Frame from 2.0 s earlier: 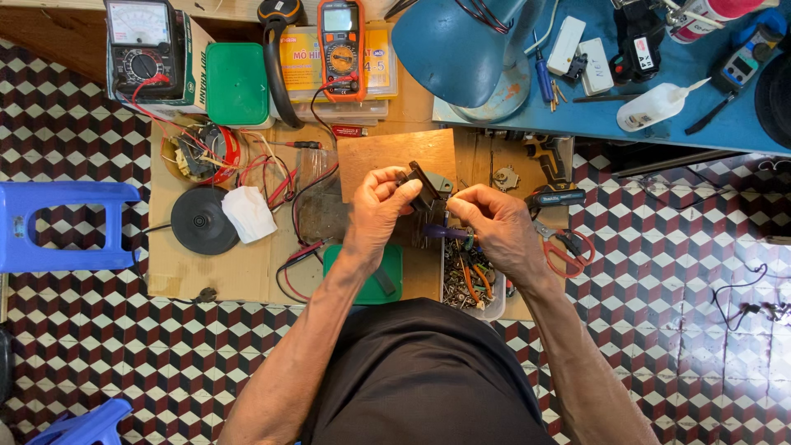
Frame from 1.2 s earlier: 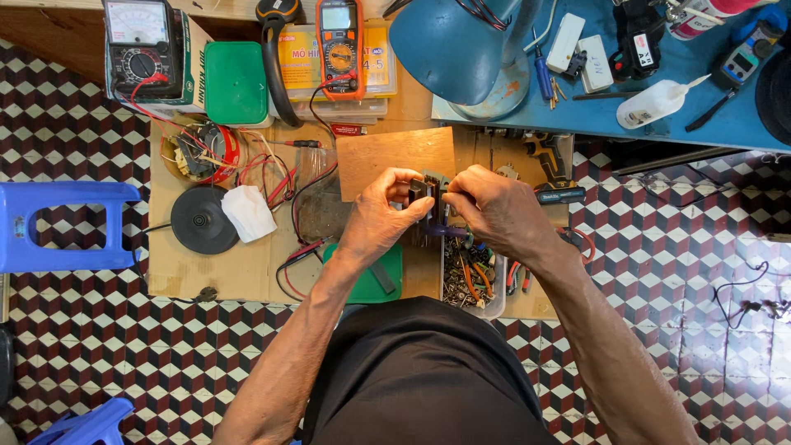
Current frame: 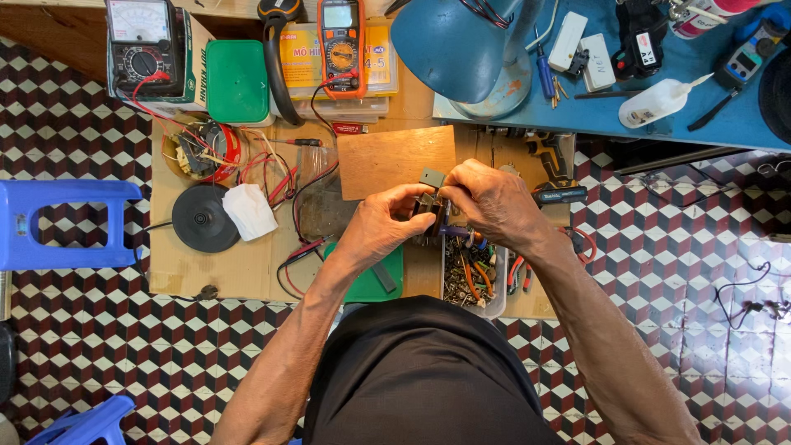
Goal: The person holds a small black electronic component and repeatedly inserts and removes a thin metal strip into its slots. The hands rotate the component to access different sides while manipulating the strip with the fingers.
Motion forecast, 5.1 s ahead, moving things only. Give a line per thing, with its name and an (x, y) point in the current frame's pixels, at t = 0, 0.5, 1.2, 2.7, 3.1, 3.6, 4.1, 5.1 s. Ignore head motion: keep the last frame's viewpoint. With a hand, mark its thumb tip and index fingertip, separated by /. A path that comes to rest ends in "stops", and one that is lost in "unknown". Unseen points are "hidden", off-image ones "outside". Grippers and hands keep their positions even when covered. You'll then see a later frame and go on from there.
small black plastic bobbin: (429, 208) (431, 214) (430, 217) (433, 191) (439, 189) (440, 189) (438, 188) (431, 171)
thin metal wire strip: (439, 192) (442, 189) (441, 196) (453, 198) (455, 196) (458, 192) (459, 189) (449, 183)
left hand: (432, 221)/(432, 193) (427, 229)/(438, 190) (425, 234)/(441, 198) (413, 186)/(416, 187) (419, 184)/(421, 182) (423, 185)/(428, 178) (423, 186)/(425, 173) (429, 172)/(418, 162)
right hand: (444, 192)/(452, 194) (448, 187)/(454, 186) (447, 192)/(446, 196) (459, 202)/(451, 207) (469, 197)/(461, 200) (468, 192)/(461, 195) (469, 193)/(461, 189) (461, 183)/(454, 187)

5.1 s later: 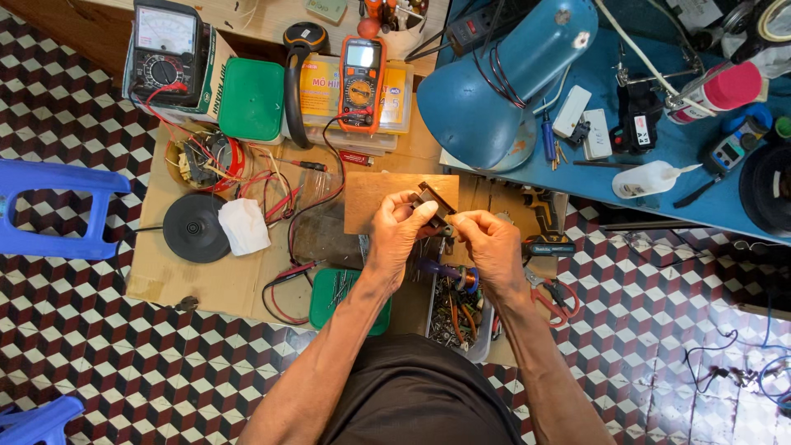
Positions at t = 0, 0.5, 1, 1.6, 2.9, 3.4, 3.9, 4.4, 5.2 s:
small black plastic bobbin: (431, 205) (430, 202) (432, 213) (438, 227) (435, 244) (435, 245) (436, 246) (439, 242) (448, 242)
left hand: (429, 207)/(419, 195) (434, 209)/(422, 190) (437, 225)/(431, 200) (441, 239)/(440, 208) (431, 259)/(447, 224) (431, 261)/(448, 227) (433, 262)/(449, 227) (444, 258)/(445, 226) (453, 259)/(446, 231)
right hand: (459, 220)/(451, 223) (454, 212)/(453, 216) (460, 209)/(459, 219) (455, 206)/(458, 207) (455, 209)/(458, 212) (455, 213)/(459, 216) (456, 212)/(458, 215) (458, 227)/(451, 234) (457, 222)/(449, 226)

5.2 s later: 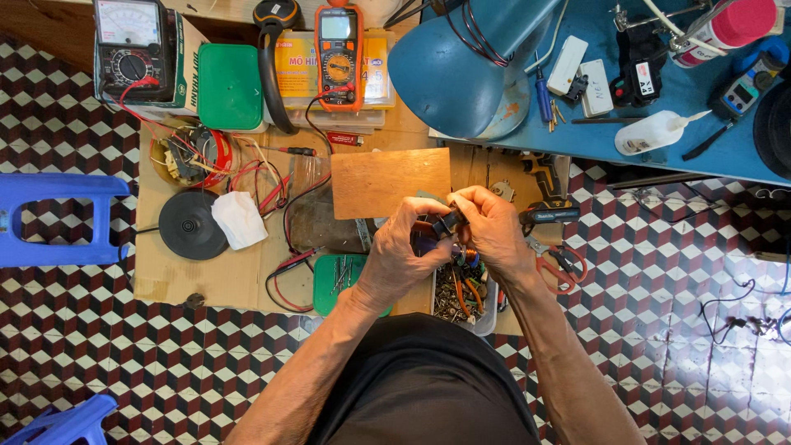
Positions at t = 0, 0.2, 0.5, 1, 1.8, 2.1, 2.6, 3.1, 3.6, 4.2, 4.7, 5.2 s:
small black plastic bobbin: (444, 222) (442, 219) (443, 219) (447, 217) (447, 217) (442, 215) (435, 201) (424, 197) (423, 200) (424, 199) (409, 195) (398, 189)
thin metal wire strip: (451, 200) (450, 197) (448, 198) (451, 199) (451, 199) (448, 199) (451, 217) (447, 220) (446, 220) (452, 211) (442, 199) (420, 189)
left hand: (450, 239)/(441, 211) (453, 235)/(439, 206) (448, 234)/(438, 205) (450, 232)/(444, 201) (452, 233)/(448, 203) (448, 227)/(442, 197) (437, 210)/(426, 187) (414, 191)/(411, 186) (407, 194)/(410, 194) (411, 195)/(413, 197) (394, 187)/(401, 188) (383, 185)/(385, 182)
right hand: (455, 199)/(447, 203) (456, 194)/(450, 200) (452, 195)/(446, 201) (457, 199)/(449, 203) (454, 200)/(446, 202) (454, 201)/(445, 206) (452, 210)/(448, 219) (457, 221)/(451, 227) (457, 220)/(450, 227) (465, 208)/(457, 216) (454, 196)/(449, 206) (429, 187)/(426, 183)

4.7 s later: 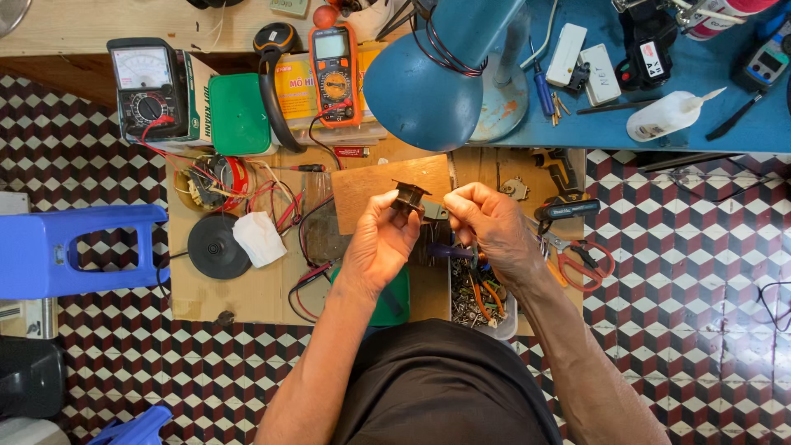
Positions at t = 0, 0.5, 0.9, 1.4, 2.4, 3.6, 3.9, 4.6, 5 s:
thin metal wire strip: (440, 203) (415, 194) (413, 187) (415, 185) (421, 190) (424, 194) (428, 200) (431, 192) (436, 199)
left hand: (393, 193)/(402, 193) (381, 192)/(386, 188) (380, 192)/(385, 191) (382, 192)/(386, 192) (391, 197)/(391, 189) (396, 197)/(390, 185) (387, 192)/(391, 191) (391, 190)/(393, 188) (407, 190)/(398, 176)
right hand: (451, 199)/(448, 209) (423, 192)/(422, 187) (416, 194)/(418, 177) (421, 194)/(420, 180) (427, 201)/(424, 186) (428, 202)/(427, 188) (433, 206)/(434, 196) (439, 196)/(438, 188) (445, 204)/(443, 197)

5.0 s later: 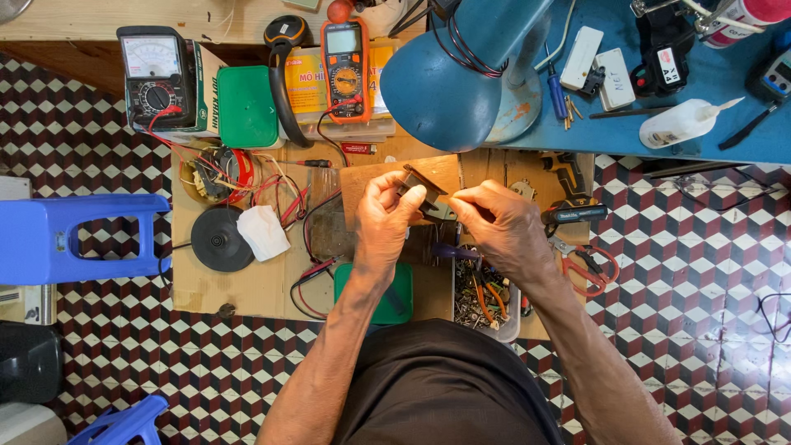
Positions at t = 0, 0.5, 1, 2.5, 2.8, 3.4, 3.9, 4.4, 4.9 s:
small black plastic bobbin: (421, 190) (445, 215) (453, 229) (443, 234) (442, 234) (443, 233) (441, 235) (416, 225) (437, 187)
thin metal wire strip: (447, 200) (455, 187) (463, 187) (458, 202) (457, 203) (457, 201) (457, 202) (434, 199) (461, 201)
left hand: (418, 191)/(408, 177) (449, 224)/(446, 197) (457, 236)/(453, 201) (448, 248)/(456, 205) (445, 247)/(453, 207) (447, 246)/(451, 211) (450, 248)/(452, 214) (420, 244)/(419, 207) (427, 176)/(444, 170)
right hand: (456, 205)/(454, 198) (462, 185)/(466, 184) (467, 181)/(465, 189) (466, 197)/(459, 204) (466, 196)/(459, 203) (463, 194)/(456, 202) (465, 196)/(456, 203) (440, 196)/(434, 199) (467, 202)/(460, 207)

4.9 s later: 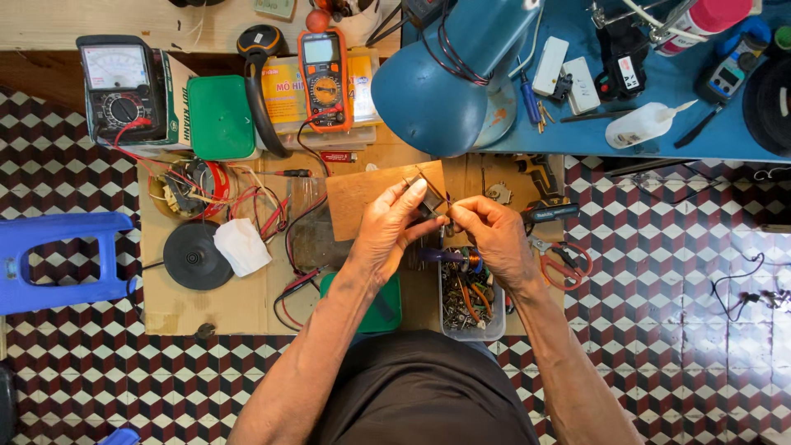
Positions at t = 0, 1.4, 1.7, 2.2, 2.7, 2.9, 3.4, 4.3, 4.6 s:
small black plastic bobbin: (426, 195) (431, 195) (431, 196) (431, 203) (431, 218) (434, 219) (432, 225) (438, 237) (438, 237)
left hand: (417, 185)/(431, 179) (431, 193)/(420, 183) (434, 197)/(423, 183) (439, 210)/(428, 182) (441, 231)/(437, 198) (441, 233)/(436, 200) (438, 240)/(433, 205) (437, 254)/(447, 217) (437, 252)/(446, 217)
right hand: (455, 208)/(447, 213) (457, 198)/(456, 200) (461, 192)/(461, 201) (457, 196)/(456, 208) (450, 205)/(453, 202) (448, 201)/(450, 200) (450, 204)/(455, 202) (456, 209)/(457, 210) (455, 209)/(458, 209)

